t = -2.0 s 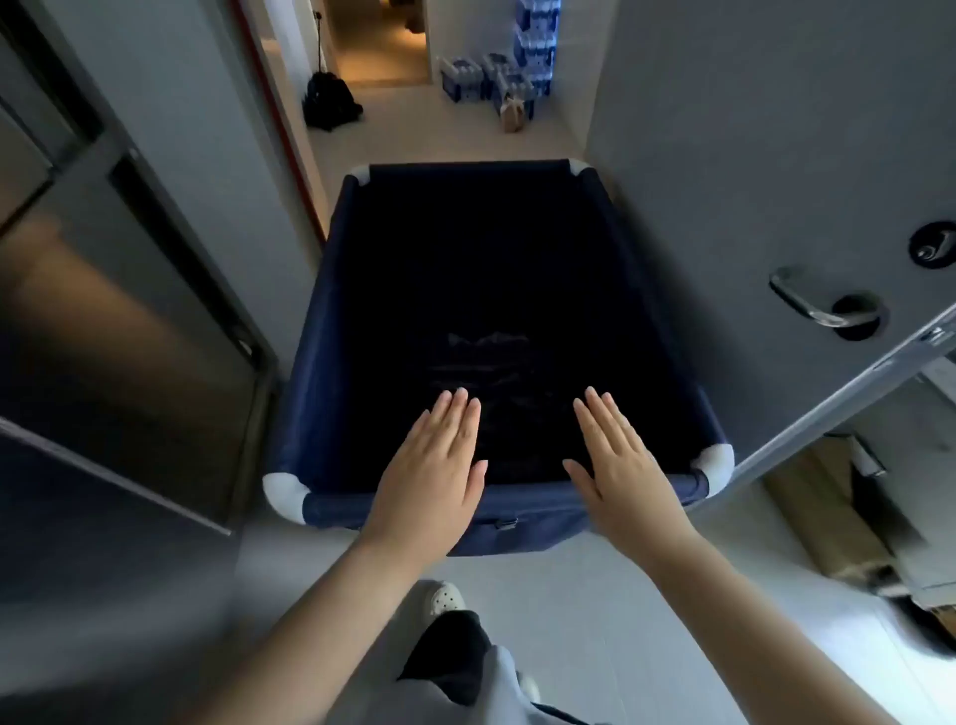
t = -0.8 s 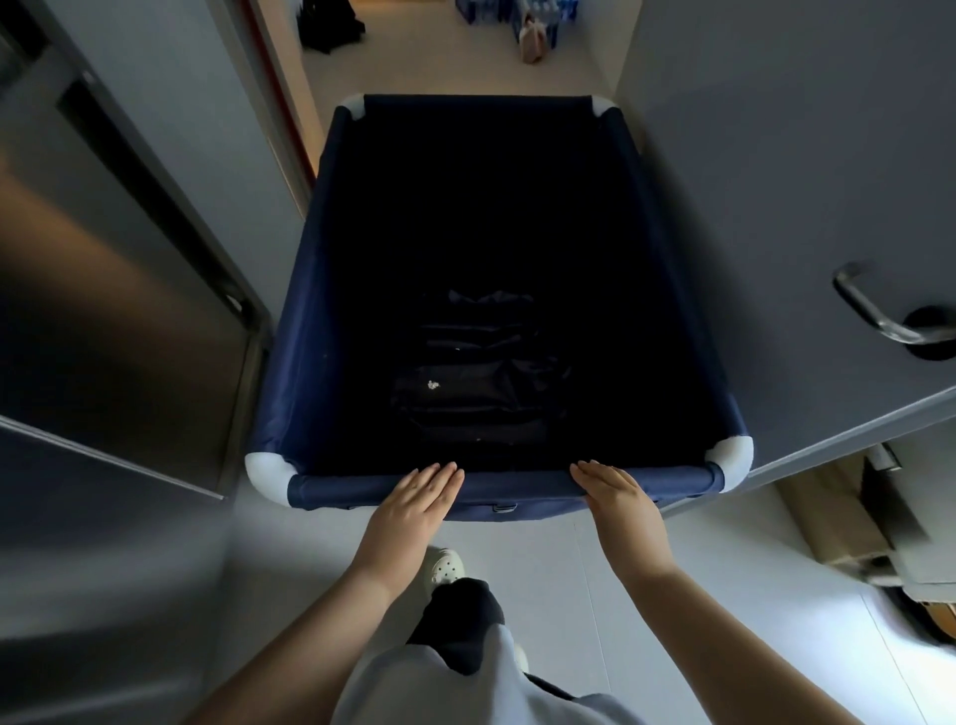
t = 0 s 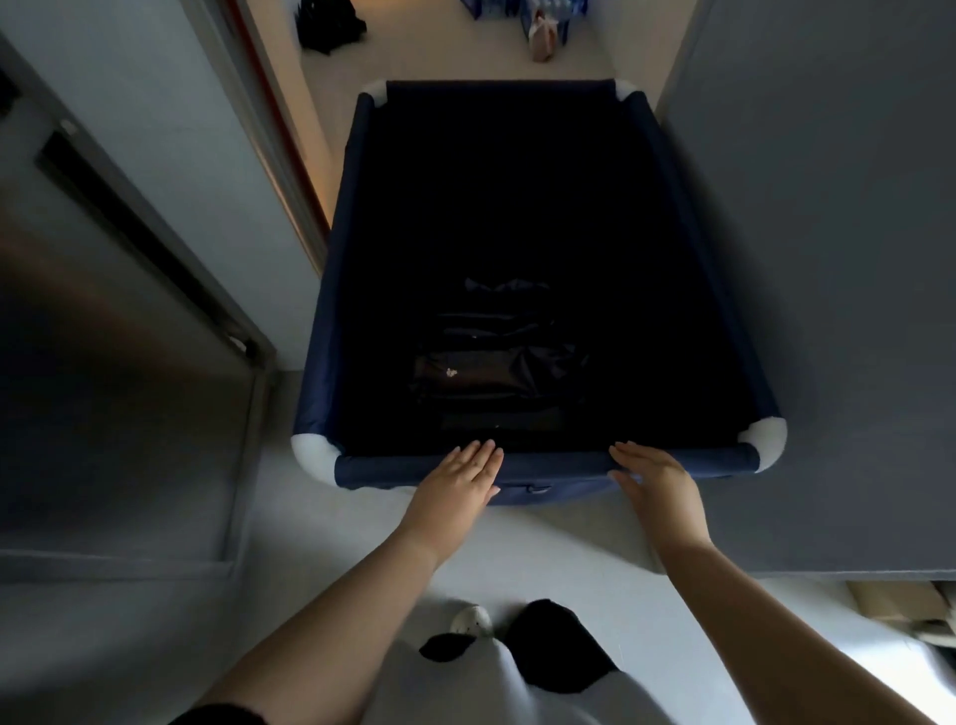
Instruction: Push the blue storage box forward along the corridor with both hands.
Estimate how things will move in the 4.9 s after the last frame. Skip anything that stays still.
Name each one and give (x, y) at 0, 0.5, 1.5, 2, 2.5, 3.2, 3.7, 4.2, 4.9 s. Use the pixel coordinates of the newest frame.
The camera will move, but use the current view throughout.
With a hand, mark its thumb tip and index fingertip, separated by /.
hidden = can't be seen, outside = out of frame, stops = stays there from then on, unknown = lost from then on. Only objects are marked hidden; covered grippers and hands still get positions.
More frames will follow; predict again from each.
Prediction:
blue fabric storage cart: (520, 287) (523, 199) (507, 65) (504, 21) outside outside outside outside outside
left hand: (486, 518)/(491, 474) (474, 373)/(489, 345) (469, 199)/(486, 175) (469, 142)/(485, 124) (474, 75)/(486, 61) (477, 18)/(486, 9) (478, 1)/outside outside outside
right hand: (614, 475)/(613, 450) (590, 372)/(591, 351) (560, 188)/(562, 178) (551, 128)/(553, 121) (544, 81)/(545, 72) (535, 13)/(536, 6) outside outside outside

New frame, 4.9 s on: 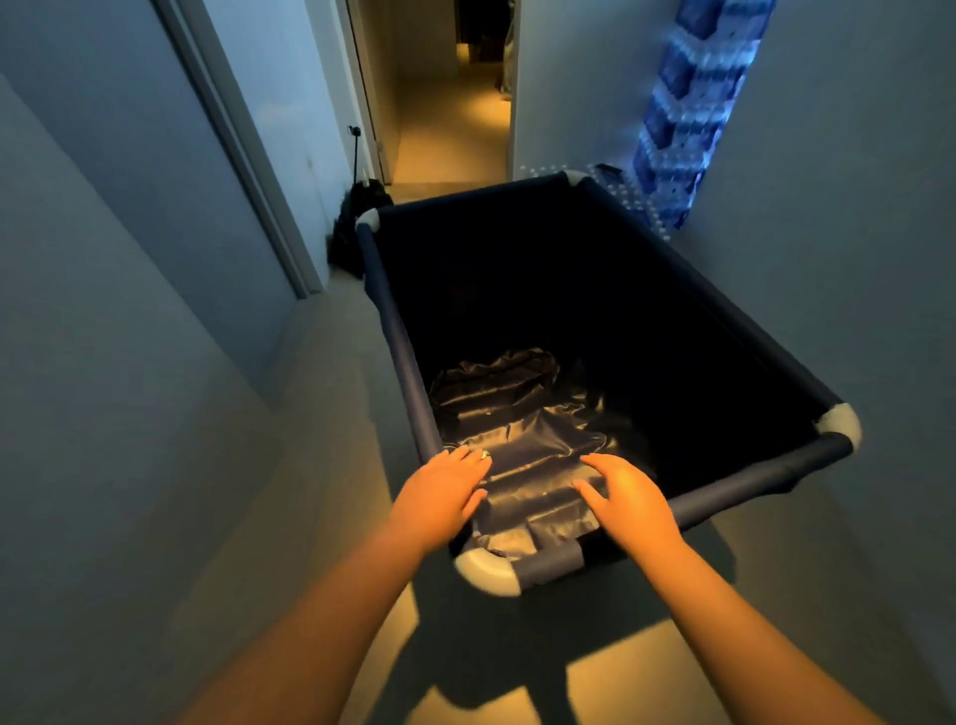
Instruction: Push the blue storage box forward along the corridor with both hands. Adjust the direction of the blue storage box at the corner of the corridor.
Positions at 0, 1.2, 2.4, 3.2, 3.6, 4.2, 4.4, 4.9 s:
blue fabric storage cart: (560, 359) (441, 243) (474, 191) (495, 191) (484, 187) (504, 177) (508, 183) (505, 199)
left hand: (485, 484)/(490, 452) (323, 231)/(338, 210) (435, 164)/(454, 156) (499, 150)/(515, 148) (492, 179)/(501, 184) (490, 191)/(491, 195) (496, 197)/(494, 199) (498, 204)/(501, 210)
right hand: (574, 480)/(581, 453) (351, 252)/(371, 241) (452, 174)/(472, 175) (495, 179)/(512, 183) (475, 184)/(488, 189) (418, 189)/(421, 193) (417, 196)/(424, 200) (412, 209)/(429, 207)

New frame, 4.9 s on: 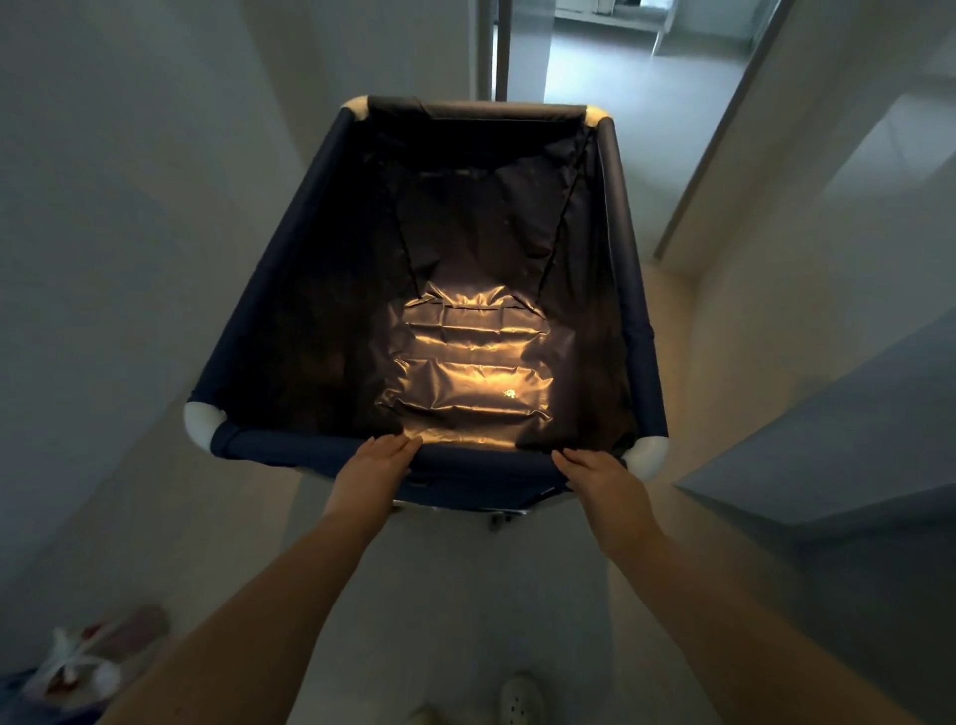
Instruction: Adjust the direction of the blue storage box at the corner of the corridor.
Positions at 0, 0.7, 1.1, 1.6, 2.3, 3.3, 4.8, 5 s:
blue fabric storage cart: (456, 296) (474, 205) (473, 163) (457, 160) (352, 241) (410, 497) (415, 214) (410, 175)
left hand: (405, 464)/(418, 427) (469, 346)/(477, 319) (453, 292)/(454, 270) (412, 277)/(412, 260) (270, 374)/(279, 350) outside/(452, 702) (455, 375)/(461, 339) (441, 310)/(445, 292)
right hand: (585, 492)/(557, 448) (614, 343)/(597, 318) (572, 291)/(559, 269) (528, 298)/(516, 261) (397, 410)/(391, 372) (681, 718)/(635, 659) (598, 317)/(567, 289) (568, 270)/(541, 245)

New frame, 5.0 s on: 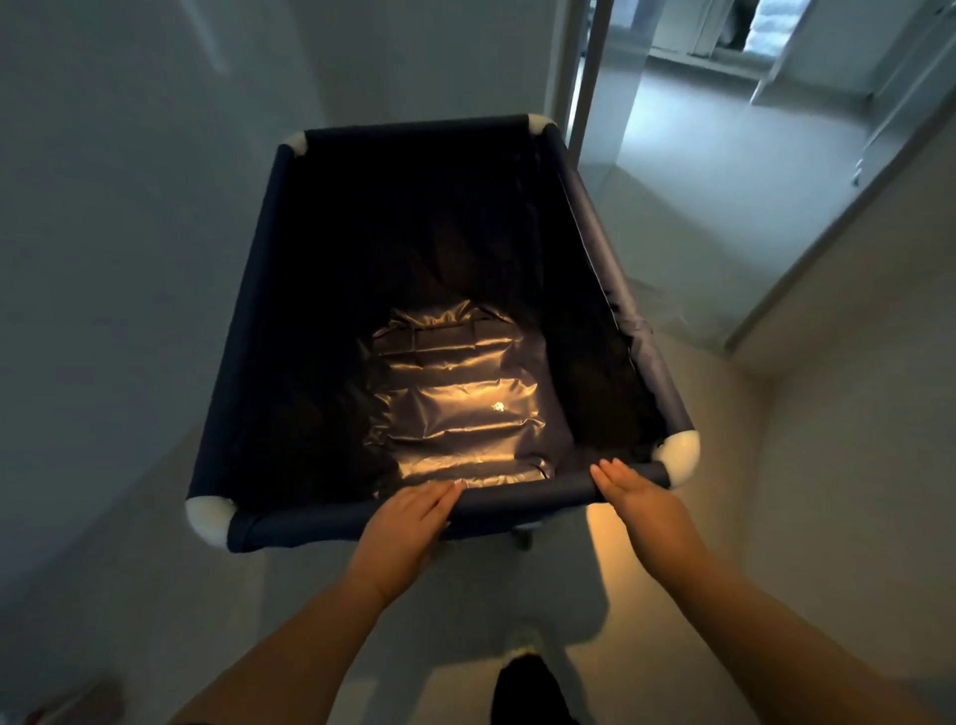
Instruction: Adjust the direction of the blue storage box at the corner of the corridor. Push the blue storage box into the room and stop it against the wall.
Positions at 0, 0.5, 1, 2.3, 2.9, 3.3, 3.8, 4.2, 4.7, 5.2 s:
blue fabric storage cart: (433, 329) (406, 202) (382, 151) (291, 118) (274, 130) (272, 147) (304, 124) (289, 107) (289, 111) (299, 139)
left hand: (444, 522)/(455, 488) (395, 352)/(407, 329) (301, 296)/(327, 265) (236, 204)/(247, 188) (212, 240)/(216, 224) (216, 267)/(220, 246) (235, 230)/(241, 207) (214, 167)/(228, 197) (210, 170)/(217, 197) (236, 266)/(239, 244)
right hand: (626, 492)/(593, 446) (538, 326)/(515, 291) (437, 268)/(423, 243) (295, 236)/(293, 202) (292, 259)/(285, 225) (304, 276)/(296, 241) (313, 239)/(311, 206) (287, 224)/(288, 196) (279, 240)/(283, 210) (328, 262)/(318, 235)

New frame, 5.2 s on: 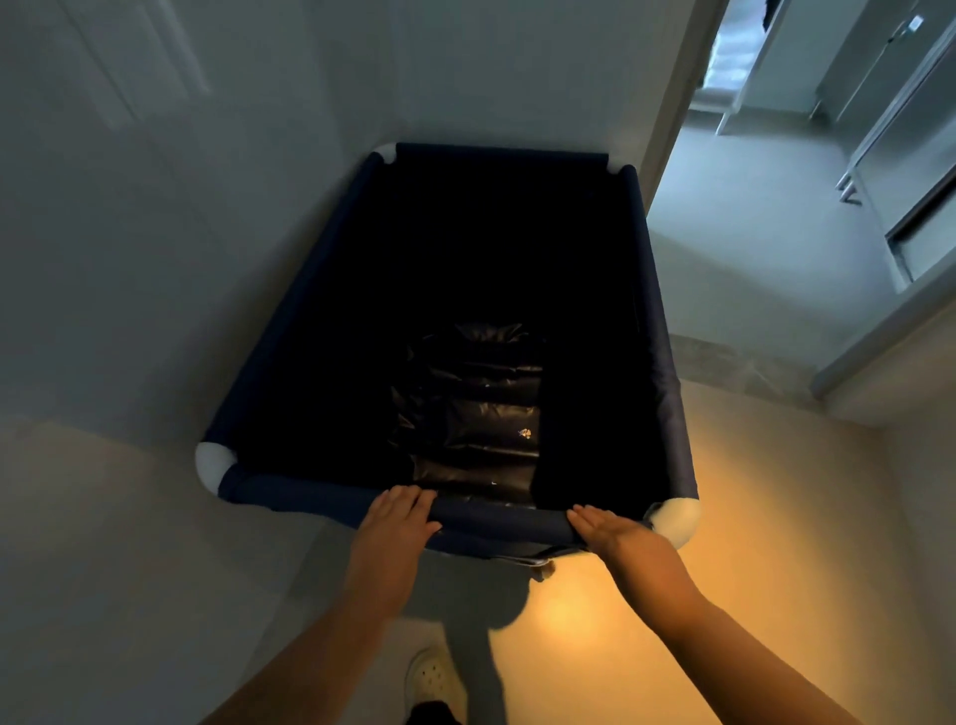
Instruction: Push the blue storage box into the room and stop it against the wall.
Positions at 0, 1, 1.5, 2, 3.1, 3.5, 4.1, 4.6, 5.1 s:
blue fabric storage cart: (481, 344) (582, 374) (544, 355) (510, 341) (434, 294) (433, 295) (416, 286) stops
left hand: (425, 554)/(420, 516) (613, 532)/(596, 493) (571, 576)/(563, 529) (474, 527)/(476, 488) (348, 418)/(357, 389) (346, 423)/(352, 389) (348, 430)/(344, 387) stops
right hand: (596, 537)/(562, 493) (718, 509)/(680, 472) (686, 511)/(654, 469) (658, 514)/(612, 453) (492, 481)/(462, 423) (494, 482)/(461, 424) (481, 482)/(458, 428) (479, 484)/(459, 429) (460, 464)/(459, 427)

